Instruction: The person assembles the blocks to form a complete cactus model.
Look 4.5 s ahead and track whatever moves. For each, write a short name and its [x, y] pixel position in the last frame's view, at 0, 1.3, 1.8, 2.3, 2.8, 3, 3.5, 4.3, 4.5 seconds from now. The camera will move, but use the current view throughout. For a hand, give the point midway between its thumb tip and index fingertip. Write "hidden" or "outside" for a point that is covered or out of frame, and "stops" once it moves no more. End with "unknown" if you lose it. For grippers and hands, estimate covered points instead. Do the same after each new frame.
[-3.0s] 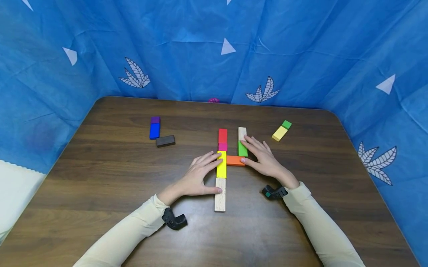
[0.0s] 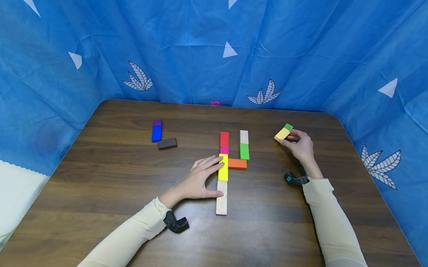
pale yellow block: [282, 134] [229, 121] [226, 124] stops
right hand: [287, 135] [232, 119] [228, 123] [228, 124] [228, 125] [228, 124] [242, 117] [297, 123] [296, 126]

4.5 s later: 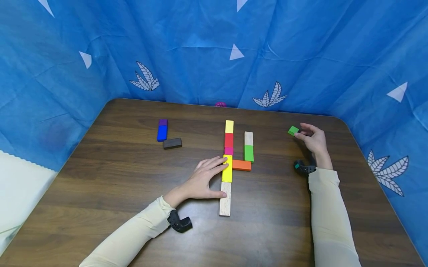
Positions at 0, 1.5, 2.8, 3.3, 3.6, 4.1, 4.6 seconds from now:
small green square block: [293, 131] [288, 122] [233, 110] [231, 115] stops
right hand: [301, 128] [293, 121] [235, 108] [233, 113] stops

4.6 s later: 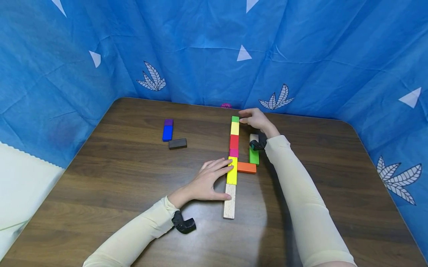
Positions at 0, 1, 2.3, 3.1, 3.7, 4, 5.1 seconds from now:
right hand: [240, 115] [258, 143] unknown

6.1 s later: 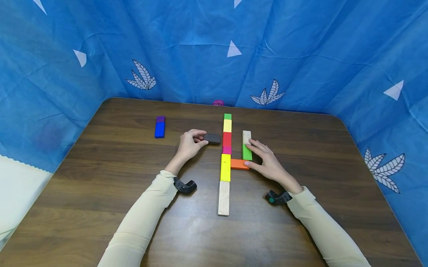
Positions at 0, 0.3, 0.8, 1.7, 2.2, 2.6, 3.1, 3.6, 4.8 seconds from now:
left hand: [206, 137] [207, 138] [207, 139] [208, 139] [208, 138] [189, 123] [156, 123] [157, 127] [158, 130]

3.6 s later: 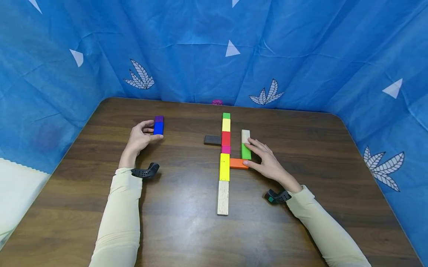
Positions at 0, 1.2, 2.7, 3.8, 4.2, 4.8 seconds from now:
blue rectangular block: [158, 128] [161, 131] [203, 128] [207, 129] stops
left hand: [155, 127] [156, 130] [199, 128] [202, 129] [203, 129] [199, 128]

